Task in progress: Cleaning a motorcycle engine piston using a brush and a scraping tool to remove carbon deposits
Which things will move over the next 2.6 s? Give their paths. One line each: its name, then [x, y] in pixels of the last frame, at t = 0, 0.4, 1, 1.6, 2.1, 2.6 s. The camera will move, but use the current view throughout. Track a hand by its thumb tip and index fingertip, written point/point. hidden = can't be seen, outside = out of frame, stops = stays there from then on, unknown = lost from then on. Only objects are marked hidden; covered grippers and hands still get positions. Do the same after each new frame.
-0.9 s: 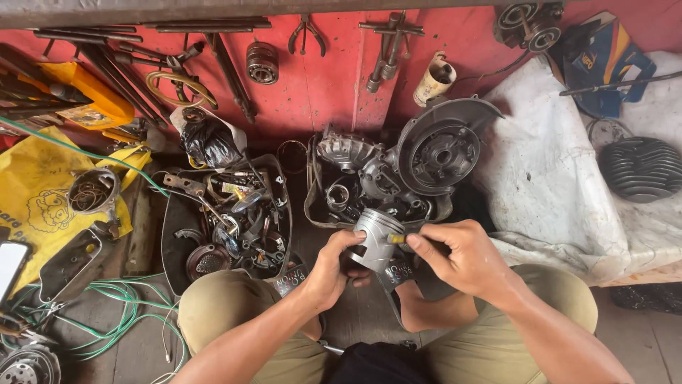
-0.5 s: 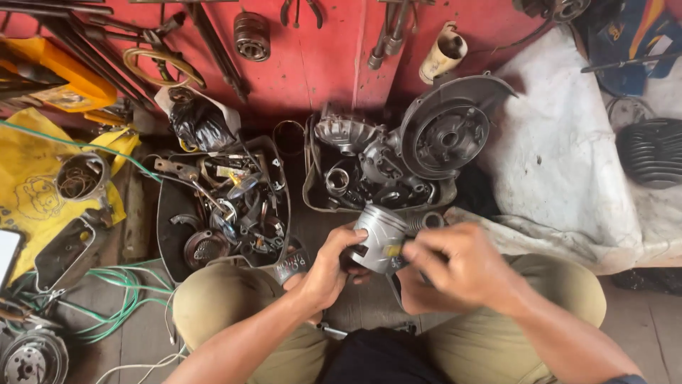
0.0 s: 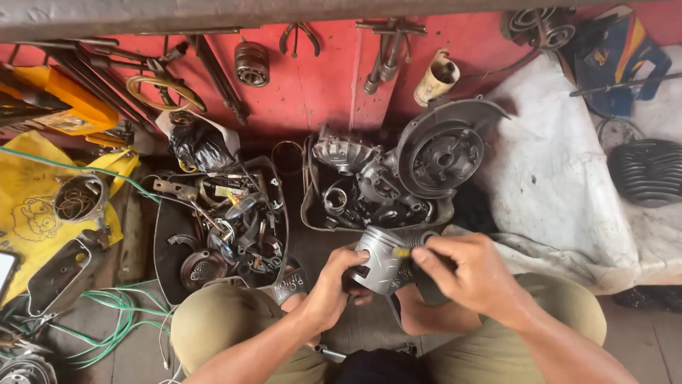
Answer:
small brush with yellow tip: [407, 253] [385, 286] [385, 288] [388, 276] [388, 287] [412, 249]
left hand: [365, 253]/[372, 268] [361, 251]/[363, 265] [363, 254]/[370, 244] [365, 250]/[367, 244] [368, 255]/[371, 248] [366, 261]/[373, 272]
right hand: [412, 255]/[436, 273] [395, 285]/[416, 296] [393, 277]/[412, 305] [397, 272]/[418, 295] [394, 281]/[413, 305] [419, 253]/[435, 274]

